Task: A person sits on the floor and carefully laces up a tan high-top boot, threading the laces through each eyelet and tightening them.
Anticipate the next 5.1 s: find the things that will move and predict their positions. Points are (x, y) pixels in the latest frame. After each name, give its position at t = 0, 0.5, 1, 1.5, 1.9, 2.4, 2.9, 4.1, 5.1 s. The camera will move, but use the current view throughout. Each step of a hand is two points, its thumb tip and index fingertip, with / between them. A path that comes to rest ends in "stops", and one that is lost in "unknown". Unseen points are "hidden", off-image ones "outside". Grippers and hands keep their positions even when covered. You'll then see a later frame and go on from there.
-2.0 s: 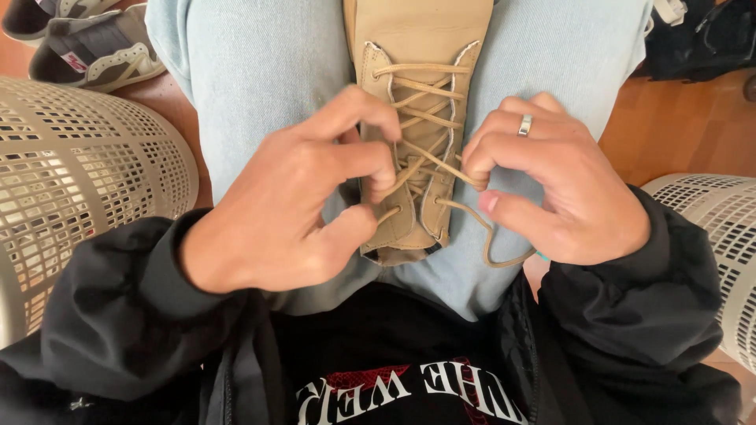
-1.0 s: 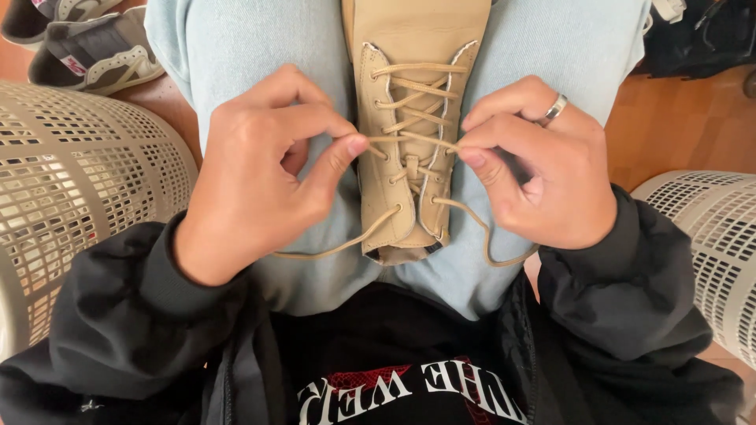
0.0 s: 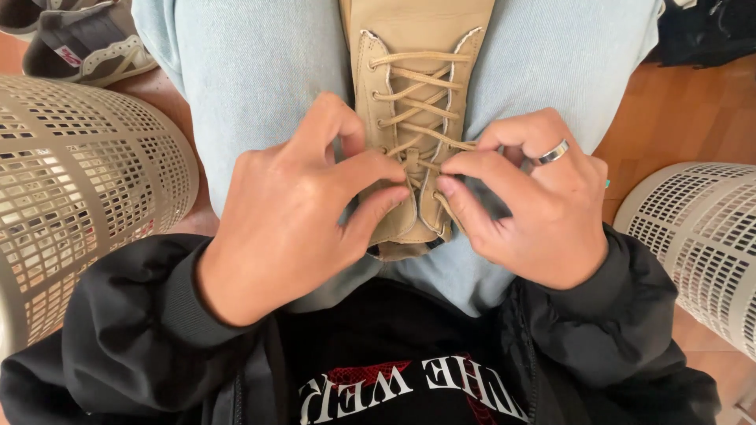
left hand: (394, 183)/(388, 180) (388, 168)/(376, 169) (352, 178)/(359, 174) (309, 183)/(312, 179) (335, 186)/(331, 167) (379, 166)/(363, 175) (338, 178)/(336, 187) (339, 211)/(335, 211) (159, 219)/(162, 216)
right hand: (457, 164)/(456, 164) (446, 165)/(446, 165) (479, 173)/(473, 171) (521, 168)/(521, 174) (498, 159)/(503, 151) (456, 159)/(468, 162) (487, 155)/(501, 173) (486, 192)/(495, 200) (596, 225)/(601, 226)

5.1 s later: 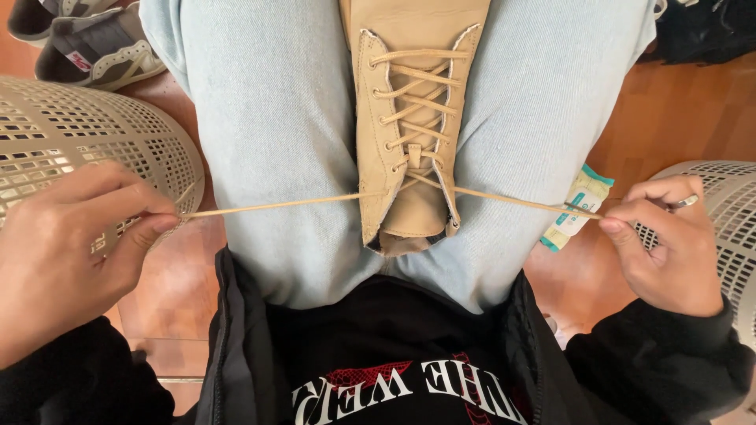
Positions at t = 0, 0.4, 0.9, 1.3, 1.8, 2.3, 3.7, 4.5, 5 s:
tan shoelace: (417, 144) (422, 141) (417, 140) (405, 140) (405, 140) (408, 131) (408, 129) (409, 118) (413, 117)
left hand: (161, 220)/(164, 218) (137, 237)/(136, 242) (183, 189)/(184, 179) (354, 150)/(347, 63) (385, 136)/(388, 71) (377, 127)/(381, 86) (366, 110)/(388, 101) (391, 126)/(382, 121) (372, 120)/(373, 129)
right hand: (601, 222)/(607, 223) (629, 230)/(633, 228) (584, 213)/(589, 200) (491, 155)/(504, 147) (444, 103)/(446, 63) (449, 103)/(451, 100) (450, 92)/(452, 97) (435, 118)/(430, 112) (440, 110)/(435, 109)

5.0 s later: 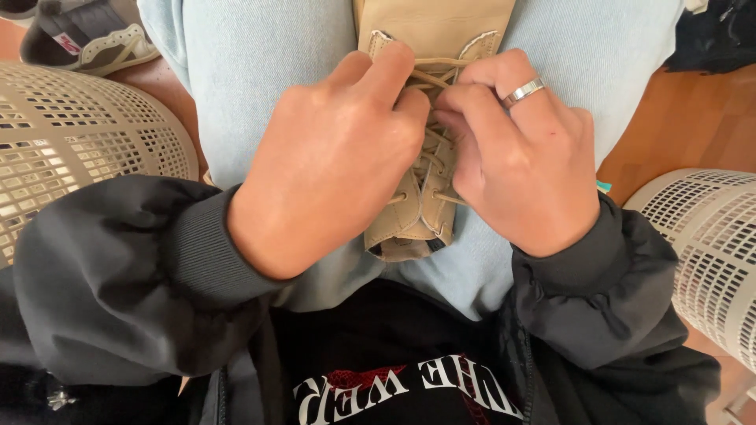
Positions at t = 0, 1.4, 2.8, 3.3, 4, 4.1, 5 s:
tan shoelace: (431, 106) (432, 119) (429, 123) (425, 124) (428, 113) (430, 110) (434, 99)
left hand: (386, 108)/(388, 117) (391, 117)/(396, 119) (374, 129)/(405, 120) (384, 152)/(404, 130) (395, 136)/(398, 135) (395, 137)/(401, 130) (391, 128)/(396, 134)
right hand: (456, 100)/(453, 99) (470, 123)/(466, 115) (482, 130)/(447, 131) (482, 140)/(446, 131) (444, 140)/(445, 126) (446, 137)/(449, 130) (454, 135)/(450, 122)

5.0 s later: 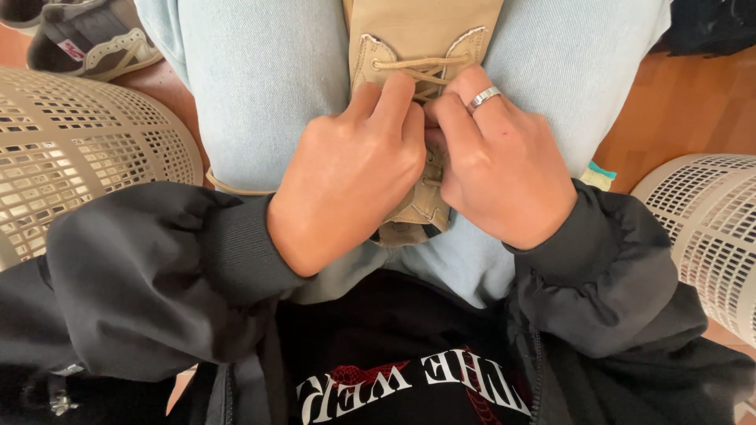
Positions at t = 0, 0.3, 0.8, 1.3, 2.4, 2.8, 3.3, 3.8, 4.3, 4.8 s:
tan shoelace: (425, 94) (420, 132) (423, 136) (421, 141) (419, 143) (416, 140) (412, 131) (412, 129) (410, 130) (416, 139)
left hand: (385, 125)/(389, 130) (383, 144)/(391, 129) (389, 161)/(383, 159) (402, 167)/(385, 160) (383, 169)/(384, 167) (380, 152)/(381, 145) (381, 144)/(383, 136) (391, 169)/(385, 156) (383, 153)/(379, 151) (359, 176)/(368, 172)
right hand: (447, 130)/(442, 117) (464, 146)/(457, 148) (436, 187)/(461, 165) (433, 176)/(447, 176) (441, 173)/(439, 178) (445, 149)/(444, 147) (444, 139)/(445, 137) (431, 165)/(436, 153) (441, 150)/(438, 151) (480, 174)/(475, 172)

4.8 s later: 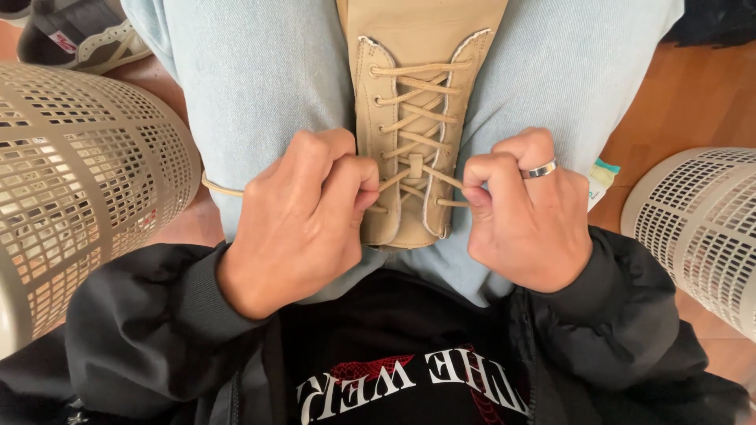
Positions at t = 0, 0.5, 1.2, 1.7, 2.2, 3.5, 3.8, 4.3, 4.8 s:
left hand: (359, 185)/(367, 183) (357, 178)/(363, 174) (369, 178)/(377, 174) (369, 200)/(353, 192) (282, 227)/(279, 230) (220, 195)/(215, 179) (341, 253)/(332, 222) (388, 216)/(393, 185) (434, 221)/(462, 194)
right hand: (482, 180)/(477, 180) (480, 179)/(475, 180) (462, 165)/(465, 181) (459, 194)/(472, 199) (528, 214)/(539, 222) (562, 207)/(579, 196) (474, 268)/(463, 241) (467, 218)/(453, 185) (421, 206)/(415, 225)

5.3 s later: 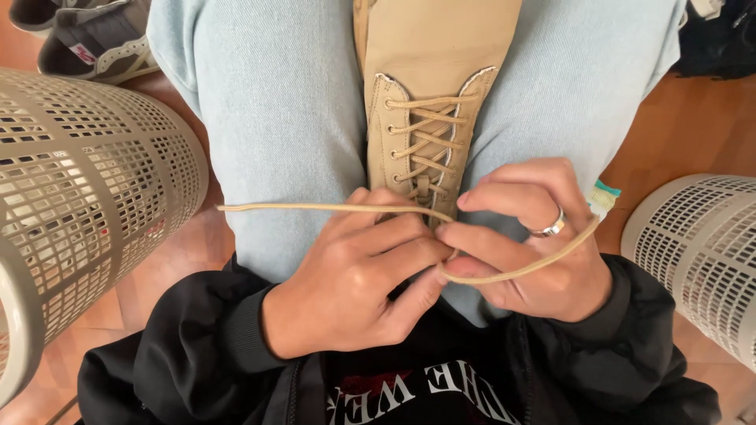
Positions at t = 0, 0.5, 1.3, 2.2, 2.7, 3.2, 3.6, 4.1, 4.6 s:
left hand: (444, 267)/(454, 252) (424, 234)/(441, 226) (432, 272)/(437, 257) (356, 208)/(351, 217) (168, 168)/(194, 180) (401, 251)/(408, 212) (374, 234)/(391, 222) (295, 245)/(341, 233) (378, 203)/(410, 146)
right hand: (430, 253)/(439, 236) (443, 318)/(441, 309) (427, 216)/(418, 190) (552, 246)/(568, 240) (558, 229)/(568, 222) (494, 222)/(503, 213) (464, 221)/(473, 227) (510, 209)/(488, 216) (547, 160)/(524, 159)

